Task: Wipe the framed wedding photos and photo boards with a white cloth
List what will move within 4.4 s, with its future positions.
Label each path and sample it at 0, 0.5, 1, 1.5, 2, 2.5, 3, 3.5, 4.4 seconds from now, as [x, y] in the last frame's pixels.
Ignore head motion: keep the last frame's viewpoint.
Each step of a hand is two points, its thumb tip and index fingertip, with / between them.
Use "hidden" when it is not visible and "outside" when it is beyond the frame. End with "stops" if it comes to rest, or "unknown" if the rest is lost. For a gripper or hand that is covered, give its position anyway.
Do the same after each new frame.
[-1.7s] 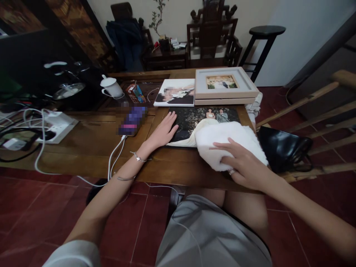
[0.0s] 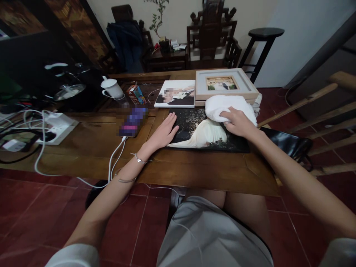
white fluffy cloth: [230, 111] [226, 141] [221, 120] [223, 119] [223, 137] [217, 111] [216, 146] [214, 119] [209, 140]
right hand: [227, 123]/[217, 120] [230, 162]/[214, 161] [225, 133]/[217, 135] [219, 134]/[208, 131] [228, 157]/[212, 156] [214, 124]/[205, 123] [216, 170]/[201, 168] [211, 132]/[201, 131] [210, 161]/[195, 159]

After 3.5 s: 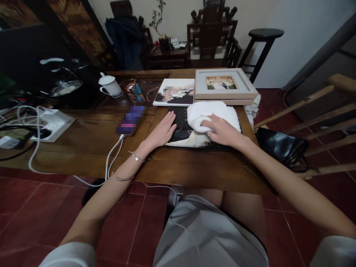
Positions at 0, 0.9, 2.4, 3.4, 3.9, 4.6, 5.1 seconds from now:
white fluffy cloth: [213, 118] [208, 139] [206, 122] [207, 143] [206, 115] [193, 141] [216, 119]
left hand: [176, 125]/[177, 115] [176, 125]/[177, 115] [175, 126]/[177, 115] [175, 125]/[178, 115] [176, 125]/[178, 115] [171, 118]/[175, 108] [178, 126]/[179, 117]
right hand: [210, 131]/[199, 130] [208, 161]/[194, 158] [203, 138]/[192, 137] [202, 164]/[189, 162] [200, 128]/[190, 127] [200, 160]/[184, 166] [207, 128]/[198, 128]

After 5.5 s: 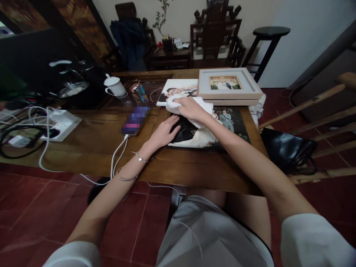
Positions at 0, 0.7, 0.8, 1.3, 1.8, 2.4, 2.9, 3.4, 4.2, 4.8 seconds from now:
white fluffy cloth: [190, 107] [243, 114] [244, 118] [243, 146] [237, 111] [250, 150] [242, 118] [243, 118] [235, 115] [234, 148]
right hand: [181, 109]/[174, 110] [237, 125]/[230, 125] [239, 130]/[231, 130] [251, 168]/[239, 169] [242, 122]/[241, 123] [259, 176]/[245, 176] [245, 132]/[246, 134] [240, 135]/[231, 133] [233, 130]/[225, 130] [232, 171]/[216, 167]

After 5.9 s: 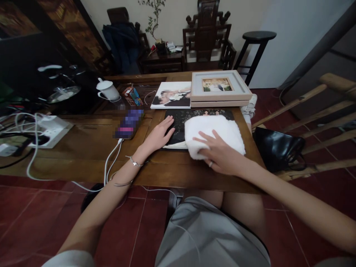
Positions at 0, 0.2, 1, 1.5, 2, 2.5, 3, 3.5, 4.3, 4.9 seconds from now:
white fluffy cloth: [214, 136] [211, 150] [202, 118] [201, 151] [203, 116] [191, 143] [207, 119] [186, 110] [235, 124] [233, 127]
left hand: [175, 129]/[176, 121] [174, 129]/[176, 120] [175, 129]/[176, 120] [175, 129]/[176, 120] [174, 126]/[174, 117] [167, 121]/[170, 109] [176, 127]/[177, 120] stops
right hand: [207, 158]/[196, 156] [206, 173]/[195, 170] [192, 131]/[184, 127] [197, 174]/[185, 171] [192, 126]/[186, 125] [193, 164]/[180, 165] [200, 129]/[197, 132] [172, 114]/[169, 116] [228, 137]/[226, 139] [227, 143]/[228, 145]

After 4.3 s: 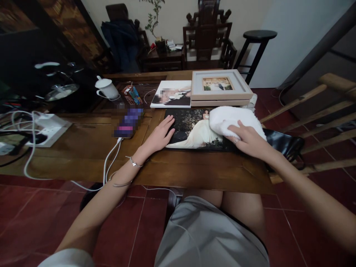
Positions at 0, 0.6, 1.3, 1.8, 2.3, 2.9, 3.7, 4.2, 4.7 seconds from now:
white fluffy cloth: [236, 124] [233, 127] [234, 128] [233, 132] [232, 120] [233, 137] [234, 122] [233, 117] [233, 128]
right hand: [228, 136]/[226, 138] [227, 143]/[229, 144] [225, 144]/[221, 143] [228, 147]/[224, 147] [222, 132]/[219, 132] [228, 154]/[222, 155] [224, 132]/[219, 133] [222, 127]/[220, 128] [226, 141]/[221, 141]

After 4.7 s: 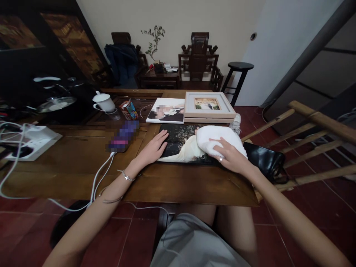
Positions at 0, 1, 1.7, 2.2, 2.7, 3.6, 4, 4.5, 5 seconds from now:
white fluffy cloth: [220, 143] [221, 147] [204, 137] [180, 143] [207, 145] [274, 148] [243, 139] [227, 151] [226, 151]
dark wedding photo board with white back and stand: [196, 143] [196, 143] [196, 143] [195, 145] [194, 143] [194, 141] [191, 147] [190, 147] hidden
left hand: [167, 143]/[170, 134] [168, 143]/[170, 134] [160, 133]/[161, 125] [142, 127]/[145, 124] [163, 134]/[164, 134] [163, 133]/[163, 134] [165, 136]/[164, 137] [166, 138]/[164, 139] unknown
right hand: [215, 155]/[210, 155] [217, 163]/[211, 162] [192, 150]/[187, 145] [164, 164]/[164, 159] unknown

